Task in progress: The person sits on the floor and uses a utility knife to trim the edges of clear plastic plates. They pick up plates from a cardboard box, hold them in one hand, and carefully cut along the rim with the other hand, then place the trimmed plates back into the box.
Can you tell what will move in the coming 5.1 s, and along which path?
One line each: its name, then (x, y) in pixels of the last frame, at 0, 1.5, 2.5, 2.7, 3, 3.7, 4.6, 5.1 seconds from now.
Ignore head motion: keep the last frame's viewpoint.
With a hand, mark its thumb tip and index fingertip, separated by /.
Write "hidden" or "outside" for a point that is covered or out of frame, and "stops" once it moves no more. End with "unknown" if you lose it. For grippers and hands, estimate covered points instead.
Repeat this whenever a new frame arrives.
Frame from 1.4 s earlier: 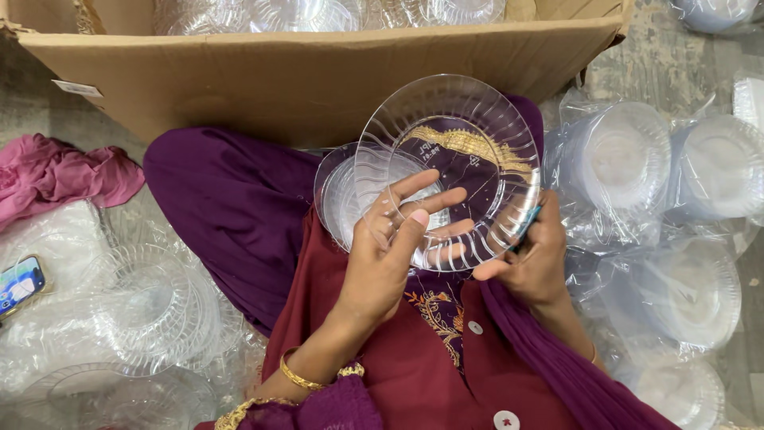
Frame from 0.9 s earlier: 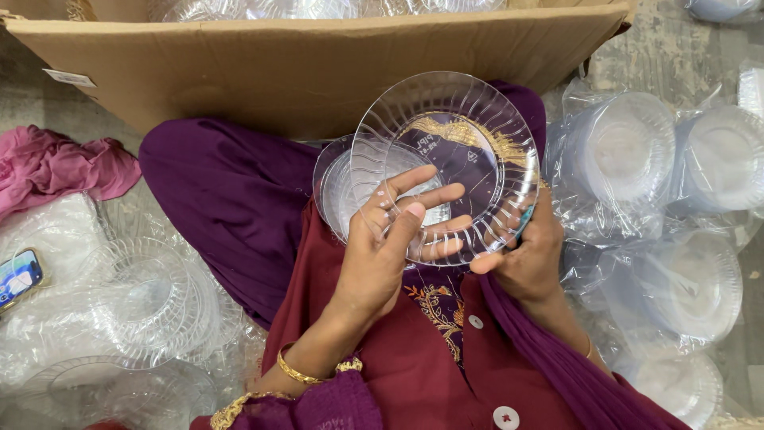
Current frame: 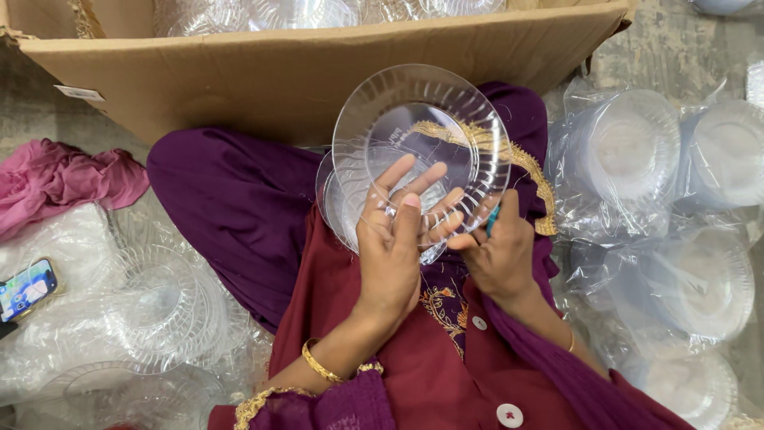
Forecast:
teal utility knife: (493, 217) (484, 227) (469, 210) (464, 202) (457, 186) outside outside outside
large clear plastic plate: (421, 158) (388, 213) (385, 199) (382, 195) (379, 186) (347, 128) hidden hidden
left hand: (413, 195)/(410, 161) (352, 224)/(344, 194) (352, 197)/(353, 172) (348, 188)/(349, 163) (344, 167)/(346, 143) outside outside outside
right hand: (450, 246)/(483, 207) (455, 215)/(469, 222) (440, 203)/(454, 203) (436, 197)/(449, 196) (430, 182)/(443, 181) outside/(438, 12) outside outside

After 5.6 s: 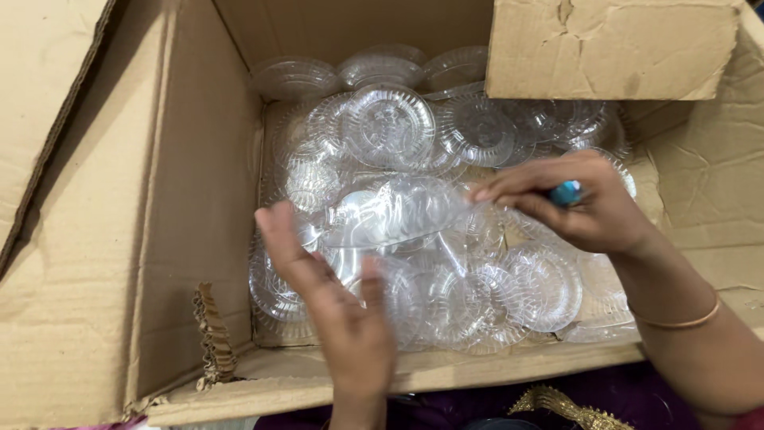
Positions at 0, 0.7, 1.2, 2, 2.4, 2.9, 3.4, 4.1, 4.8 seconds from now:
teal utility knife: (566, 192) (559, 173) (530, 209) (517, 208) (501, 227) (492, 233) (495, 230) (523, 203) (520, 260)
large clear plastic plate: (388, 215) (370, 207) (401, 207) (386, 203) (365, 209) (356, 213) (357, 182) (387, 195) (341, 201)
left hand: (371, 249)/(286, 211) (386, 263)/(349, 209) (408, 261)/(376, 207) (402, 266)/(370, 213) (396, 271)/(352, 224) (389, 269)/(349, 219) (390, 261)/(379, 208) (421, 261)/(408, 207) (397, 266)/(356, 212)
right hand: (509, 202)/(495, 196) (554, 158)/(552, 115) (506, 314)/(522, 218) (490, 298)/(506, 208) (479, 287)/(486, 211) (449, 310)/(482, 220) (462, 273)/(491, 216) (486, 298)/(514, 201) (489, 303)/(501, 252)

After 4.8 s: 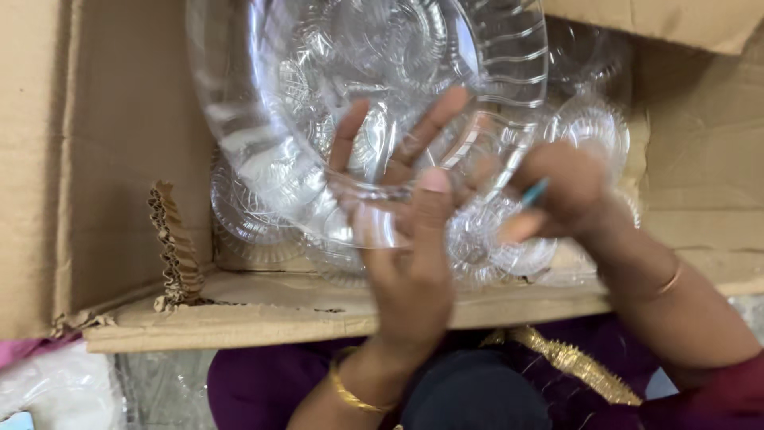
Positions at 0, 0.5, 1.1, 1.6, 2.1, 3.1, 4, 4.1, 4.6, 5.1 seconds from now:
teal utility knife: (534, 192) (494, 174) (641, 103) (761, 60) (607, 106) (678, 73) (503, 195) (505, 194) (708, 97) (534, 182)
large clear plastic plate: (370, 84) outside (490, 395) (490, 395) (490, 395) hidden hidden hidden hidden hidden
large clear plastic plate: hidden hidden (455, 156) (417, 170) (427, 177) (464, 390) stops
large clear plastic plate: hidden hidden (509, 149) (658, 67) (487, 154) (555, 72) (415, 164) (418, 161) (428, 196) (492, 158)
small clear plastic plate: (521, 241) (521, 241) (521, 241) (521, 241) (521, 241) (521, 241) (521, 241) (521, 241) (585, 109) (524, 218)
left hand: (432, 171)/(386, 103) outside/(507, 391) (448, 187)/(374, 97) (368, 188)/(335, 104) (371, 177)/(361, 110) (344, 382)/(348, 328) (360, 183)/(332, 103) (363, 182)/(343, 100) (429, 180)/(381, 105) (415, 196)/(325, 103)
right hand: (495, 234)/(513, 183) (486, 204)/(487, 188) (584, 152)/(584, 129) (745, 14)/(743, 10) (544, 93)/(540, 97) (699, 11)/(639, 36) (508, 205)/(492, 195) (509, 209)/(500, 199) (653, 81)/(656, 81) (519, 204)/(511, 187)

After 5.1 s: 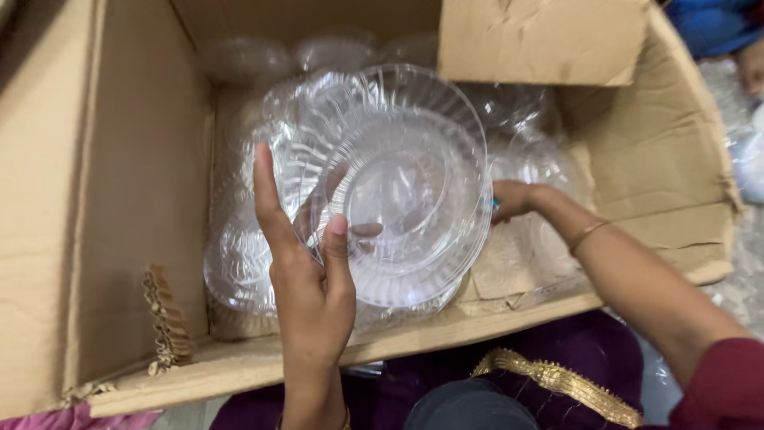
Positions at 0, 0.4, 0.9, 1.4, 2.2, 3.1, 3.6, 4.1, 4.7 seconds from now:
teal utility knife: (494, 204) (495, 208) (729, 423) outside outside outside outside outside outside
large clear plastic plate: (392, 182) (411, 285) (435, 406) outside outside outside outside outside outside
small clear plastic plate: (400, 215) (426, 358) outside outside outside outside outside stops
large clear plastic plate: hidden hidden (549, 336) outside outside outside outside outside outside
left hand: (338, 217)/(263, 162) (337, 276)/(311, 197) (370, 391)/(372, 348) outside outside outside outside outside outside
right hand: (486, 226)/(476, 212) (487, 228)/(488, 224) (658, 397)/(655, 395) outside outside outside outside outside outside

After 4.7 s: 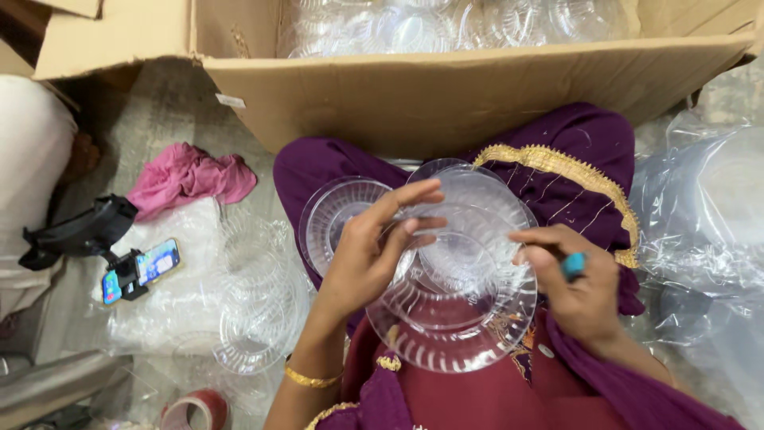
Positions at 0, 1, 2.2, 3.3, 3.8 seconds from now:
teal utility knife: (573, 265) (557, 253) (570, 303) (623, 197) (612, 198)
large clear plastic plate: (451, 277) (490, 341) (476, 362) (507, 204) (497, 208)
large clear plastic plate: (456, 284) (495, 347) (480, 369) (516, 194) (508, 200)
left hand: (415, 221)/(432, 181) (512, 257)/(544, 250) (497, 281)/(538, 277) (440, 228)/(451, 188) (442, 226)/(455, 201)
right hand: (540, 250)/(526, 232) (631, 365)/(521, 238) (592, 368)/(553, 303) (588, 166)/(574, 156) (572, 169)/(560, 155)

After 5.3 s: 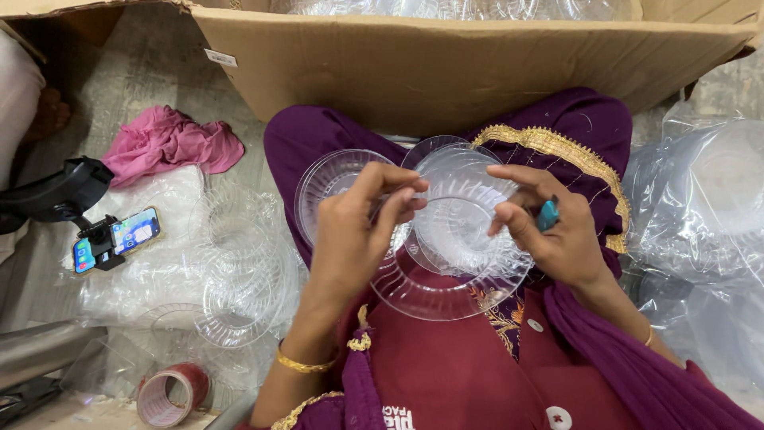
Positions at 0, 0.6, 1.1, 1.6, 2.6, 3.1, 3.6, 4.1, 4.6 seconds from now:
teal utility knife: (547, 216) (579, 210) (597, 223) (580, 241) (552, 250) (556, 273) (543, 296) (576, 294) (566, 253)
large clear plastic plate: (451, 245) (478, 218) (508, 216) (440, 295) (484, 333) (476, 339) (451, 341) (422, 320) (459, 251)
large clear plastic plate: (456, 239) (484, 213) (512, 211) (487, 213) stops
left hand: (406, 188)/(413, 179) (425, 184)/(434, 132) (436, 212)/(439, 140) (403, 203)/(435, 184) (505, 232)/(517, 255) (487, 238)/(505, 261) (439, 243)/(463, 258) (350, 235)/(381, 225) (403, 208)/(422, 172)
right hand: (500, 209)/(495, 170) (541, 195)/(541, 152) (567, 200)/(576, 148) (585, 247)/(545, 215) (618, 365)/(549, 261) (598, 373)/(546, 262) (550, 338)/(532, 289) (545, 290)/(528, 268) (524, 241)/(512, 229)

